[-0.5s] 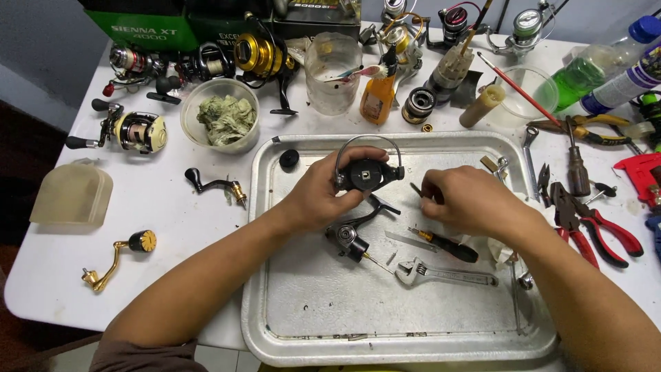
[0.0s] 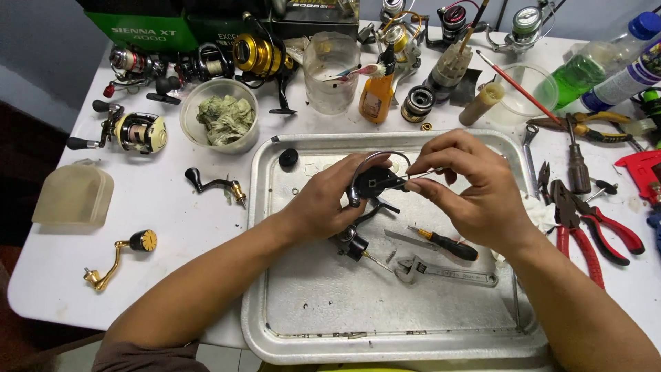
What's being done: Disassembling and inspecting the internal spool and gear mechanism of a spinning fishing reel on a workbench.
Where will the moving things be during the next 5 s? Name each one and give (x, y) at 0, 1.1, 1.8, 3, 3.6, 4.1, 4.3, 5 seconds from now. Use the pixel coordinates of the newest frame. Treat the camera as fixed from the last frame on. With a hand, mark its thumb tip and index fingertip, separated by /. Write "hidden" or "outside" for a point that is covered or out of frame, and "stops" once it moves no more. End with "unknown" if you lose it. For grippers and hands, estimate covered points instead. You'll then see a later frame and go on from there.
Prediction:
black reel rotor with wire bail: (373, 182) (375, 184) (375, 184) (372, 176) (335, 138) (338, 140) (342, 143) (361, 165)
metal tweezers: (418, 176) (411, 177) (412, 172) (415, 174) (422, 157) (388, 180) (388, 178) (420, 182)
small square metal washer: (372, 184) hidden hidden hidden (388, 161) (361, 187) stops
left hand: (368, 201)/(384, 153) (369, 196)/(388, 160) (372, 192)/(391, 168) (367, 187)/(384, 163) (340, 155)/(338, 118) (341, 156)/(340, 120) (344, 160)/(346, 123) (367, 184)/(370, 139)
right hand: (408, 184)/(410, 169) (411, 174)/(413, 167) (409, 171)/(411, 163) (408, 174)/(415, 166) (424, 155)/(430, 153) (378, 177)/(381, 175) (381, 178)/(386, 176) (419, 188)/(424, 183)

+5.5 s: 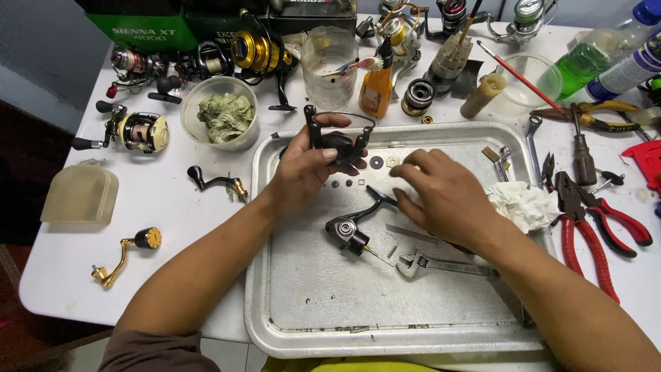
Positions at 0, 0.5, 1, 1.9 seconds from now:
black reel rotor with wire bail: (337, 146) (347, 155) (352, 156) (339, 155)
dark spinning reel body with shaft: (348, 230) (342, 242) (323, 265) (323, 265)
crumpled white tissue: (518, 207) (518, 207) (518, 207) (503, 250)
right hand: (398, 189)/(394, 175) (375, 230)/(374, 218) (383, 207)/(390, 201) (455, 189)/(461, 171)

